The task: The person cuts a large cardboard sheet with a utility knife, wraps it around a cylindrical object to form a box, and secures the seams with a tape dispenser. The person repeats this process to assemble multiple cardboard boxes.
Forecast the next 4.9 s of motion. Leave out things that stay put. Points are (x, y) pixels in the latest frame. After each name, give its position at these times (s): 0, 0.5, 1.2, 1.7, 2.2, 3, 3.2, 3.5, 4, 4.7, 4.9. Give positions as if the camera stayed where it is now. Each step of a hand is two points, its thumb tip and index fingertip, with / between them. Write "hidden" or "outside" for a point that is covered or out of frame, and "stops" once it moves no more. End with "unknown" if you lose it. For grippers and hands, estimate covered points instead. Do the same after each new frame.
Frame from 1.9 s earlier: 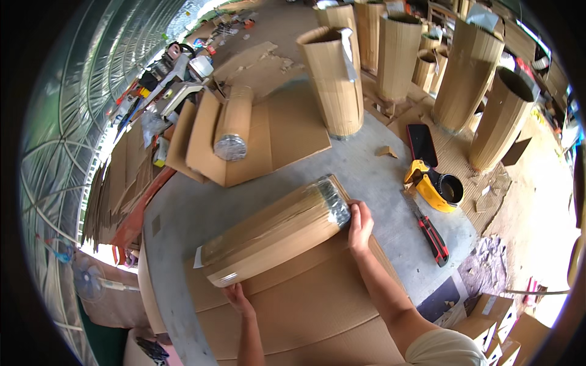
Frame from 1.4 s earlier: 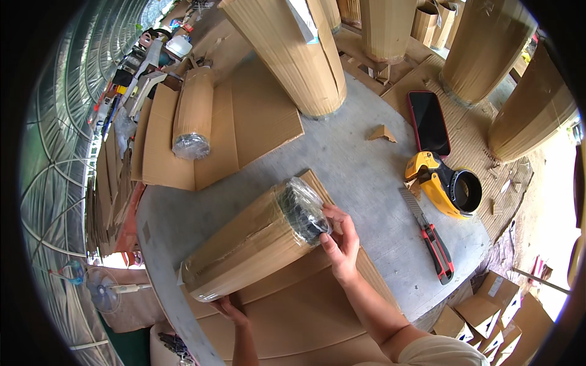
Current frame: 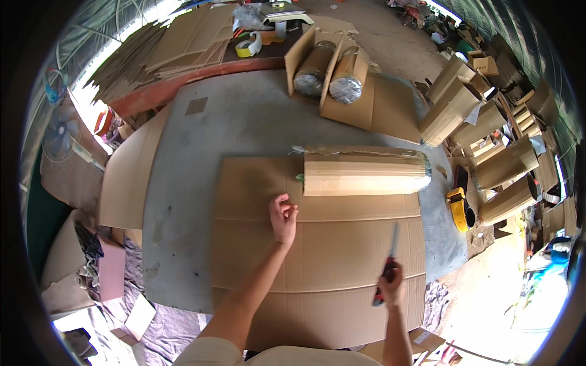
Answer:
cardboard-wrapped cylinder with taped end: (364, 171) (364, 171) (364, 171) (364, 171) (371, 172) (376, 172) (376, 171) (378, 171) (384, 170) (354, 176) (355, 175)
large creased cardboard sheet: (319, 252) (312, 252) (320, 255) (337, 252) stops
red and black utility knife: (387, 270) (325, 276) (340, 278) (436, 219) (430, 221) stops
left hand: (292, 205)/(285, 196) (280, 173)/(273, 156) (278, 161)/(265, 162) (261, 172)/(259, 162) (272, 208)/(264, 199) (272, 209)/(261, 200) (270, 209)/(260, 200) (268, 211)/(258, 200) (266, 212)/(255, 200) (274, 211)/(262, 200) (275, 214)/(264, 200)
right hand: (381, 276)/(392, 262) (313, 283)/(327, 271) (329, 281)/(348, 273) (427, 232)/(440, 220) (410, 191)/(413, 186) (403, 201)/(404, 190) (403, 202)/(404, 191) (404, 204)/(404, 192) (405, 206)/(406, 193) (419, 204)/(422, 196) (424, 208)/(439, 200)

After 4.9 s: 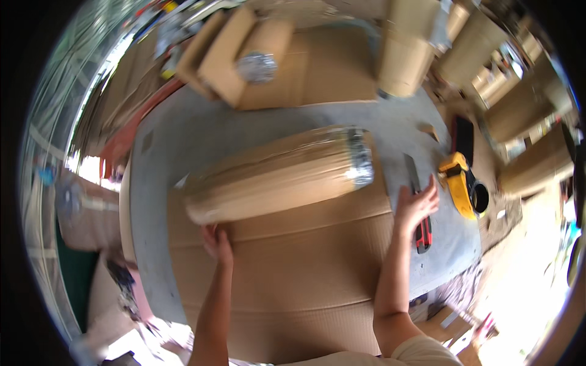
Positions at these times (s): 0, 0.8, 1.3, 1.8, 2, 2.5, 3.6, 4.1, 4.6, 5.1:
cardboard-wrapped cylinder with taped end: (279, 176) (262, 181) stops
large creased cardboard sheet: (288, 261) (272, 264) (268, 266) (264, 263) (255, 262) (257, 260) (253, 265) (249, 268) (249, 271) (236, 274)
red and black utility knife: (419, 212) (289, 290) (297, 298) (195, 218) (190, 201) (190, 198) (177, 207) (178, 227) (181, 235) (199, 265)
left hand: (221, 230)/(208, 218) (210, 188)/(203, 170) (212, 186)/(207, 173) (209, 181)/(207, 176) (209, 179)/(207, 178) (208, 171)/(209, 178) (193, 169)/(197, 175) (192, 168)/(196, 174) (191, 166)/(193, 172) (174, 174)/(174, 171)
right hand: (409, 192)/(430, 177) (286, 307)/(294, 299) (288, 314)/(295, 306) (205, 242)/(208, 215) (205, 217)/(205, 190) (205, 209)/(205, 186) (191, 209)/(191, 187) (192, 229)/(191, 204) (195, 239)/(192, 216) (210, 271)/(208, 248)

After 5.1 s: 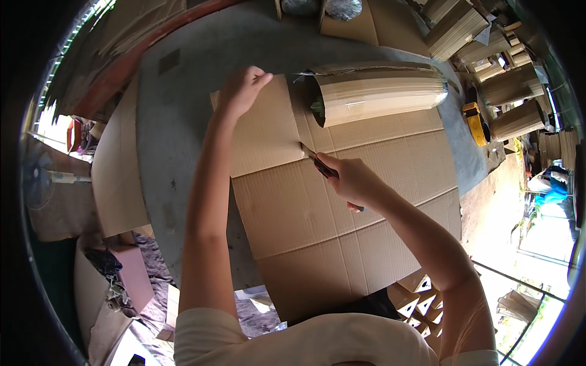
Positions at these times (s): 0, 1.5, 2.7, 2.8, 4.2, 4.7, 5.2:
large creased cardboard sheet: (337, 188) (334, 188) (336, 195) (336, 195) (372, 181) (372, 181) (363, 174)
red and black utility knife: (325, 170) (340, 220) (343, 278) (342, 278) (368, 202) (470, 153) (480, 151)
narrow cardboard offcut strip: hidden hidden hidden hidden (157, 257) (189, 204) (182, 194)
left hand: (264, 73)/(250, 76) (236, 135)/(231, 137) (254, 189)/(243, 182) (255, 189)/(243, 182) (124, 249)/(129, 241) (183, 220)/(155, 213) (376, 274)/(383, 255)
right hand: (334, 178)/(319, 156) (349, 239)/(335, 213) (349, 292)/(343, 267) (349, 293)/(343, 267) (383, 216)/(387, 201) (458, 164)/(473, 149) (408, 86)/(413, 60)

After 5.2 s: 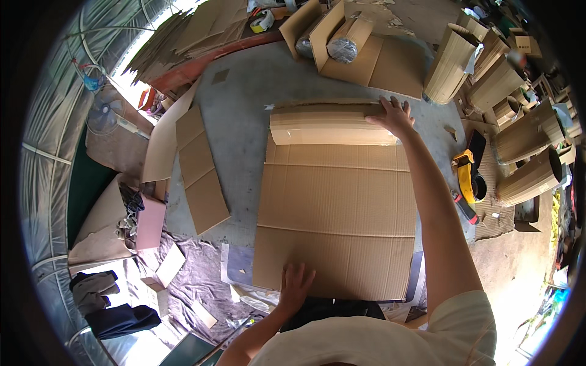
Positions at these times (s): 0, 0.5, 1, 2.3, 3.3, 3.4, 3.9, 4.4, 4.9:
cardboard-wrapped cylinder with taped end: (334, 124) (338, 163) (327, 161) (357, 96) stops
large creased cardboard sheet: (334, 201) (334, 213) (333, 205) (306, 208) (299, 209) (300, 207) (320, 210) (327, 212) (326, 216)
red and black utility knife: (462, 206) (462, 206) (462, 206) (462, 206) (462, 206) (462, 206) (462, 206) (459, 204) (414, 220)
left hand: (303, 288)/(313, 272) (292, 288)/(309, 268) (285, 277)/(305, 259) (232, 280)/(254, 267) (272, 232)/(273, 208) (280, 231)/(279, 197) (327, 228)/(321, 201) (359, 214)/(361, 185) (366, 207)/(359, 187)
right hand: (372, 122)/(386, 98) (388, 184)/(383, 136) (380, 187)/(382, 139) (357, 153)/(359, 123) (358, 191)/(352, 179) (351, 211)/(350, 188) (380, 214)/(382, 193) (454, 213)/(461, 207) (405, 227)/(412, 226)

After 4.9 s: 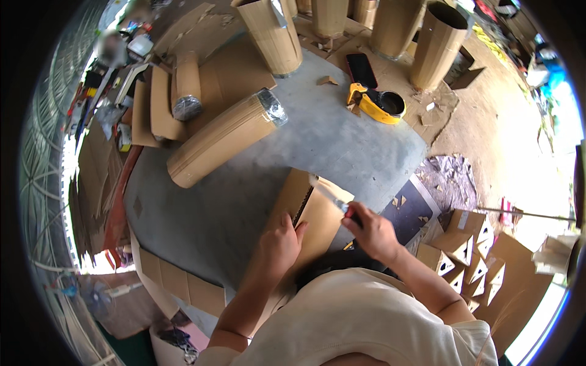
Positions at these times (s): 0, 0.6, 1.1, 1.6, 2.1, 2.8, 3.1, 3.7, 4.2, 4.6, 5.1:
large creased cardboard sheet: (293, 242) (284, 240) (289, 233) (290, 236) (281, 242) (282, 243) (285, 242) (285, 240) (296, 241) (276, 251) (281, 247)
red and black utility knife: (346, 210) (315, 212) (328, 209) (370, 201) (338, 199) (314, 219) (323, 215) (360, 199) (392, 167) (345, 207) (309, 221)
left hand: (304, 225)/(286, 214) (308, 222)/(291, 205) (301, 229)/(285, 211) (275, 213)/(265, 205) (309, 224)/(291, 196) (310, 228)/(292, 199) (310, 229)/(292, 200) (309, 227)/(290, 199) (304, 225)/(288, 193) (255, 204)/(257, 196) (303, 227)/(284, 196)
right hand: (346, 218)/(354, 207) (316, 216)/(333, 219) (325, 214)/(341, 213) (357, 197)/(358, 186) (318, 201)/(331, 196) (308, 225)/(326, 223) (318, 221)/(335, 220) (357, 207)/(364, 189) (372, 162)/(374, 150) (321, 209)/(325, 209) (306, 224)/(321, 218)

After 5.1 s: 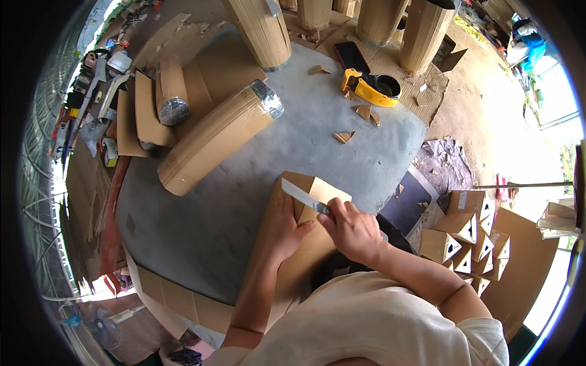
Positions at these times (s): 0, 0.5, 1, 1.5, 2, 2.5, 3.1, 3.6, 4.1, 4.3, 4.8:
large creased cardboard sheet: (293, 247) (291, 246) (292, 244) (291, 248) (235, 238) (277, 273) (281, 264) (280, 261) (286, 261) (270, 272) (286, 254)
red and black utility knife: (325, 210) (319, 213) (447, 187) (308, 191) (301, 280) (324, 233) (315, 239) (413, 197) (345, 212) (354, 222) (311, 182)
left hand: (313, 221)/(288, 191) (309, 224)/(295, 193) (312, 230)/(288, 198) (295, 257)/(277, 235) (191, 216)/(176, 214) (306, 254)/(279, 228) (306, 250)/(281, 231) (304, 247)/(280, 223) (288, 245)/(266, 220) (249, 231)/(251, 217) (309, 225)/(287, 193)
right hand: (320, 216)/(333, 208) (314, 218)/(331, 215) (419, 180)/(421, 188) (309, 199)/(313, 189) (301, 283)/(294, 271) (328, 240)/(333, 229) (308, 246)/(325, 241) (385, 211)/(395, 209) (334, 217)/(333, 213) (336, 234)/(332, 221) (303, 189)/(303, 178)

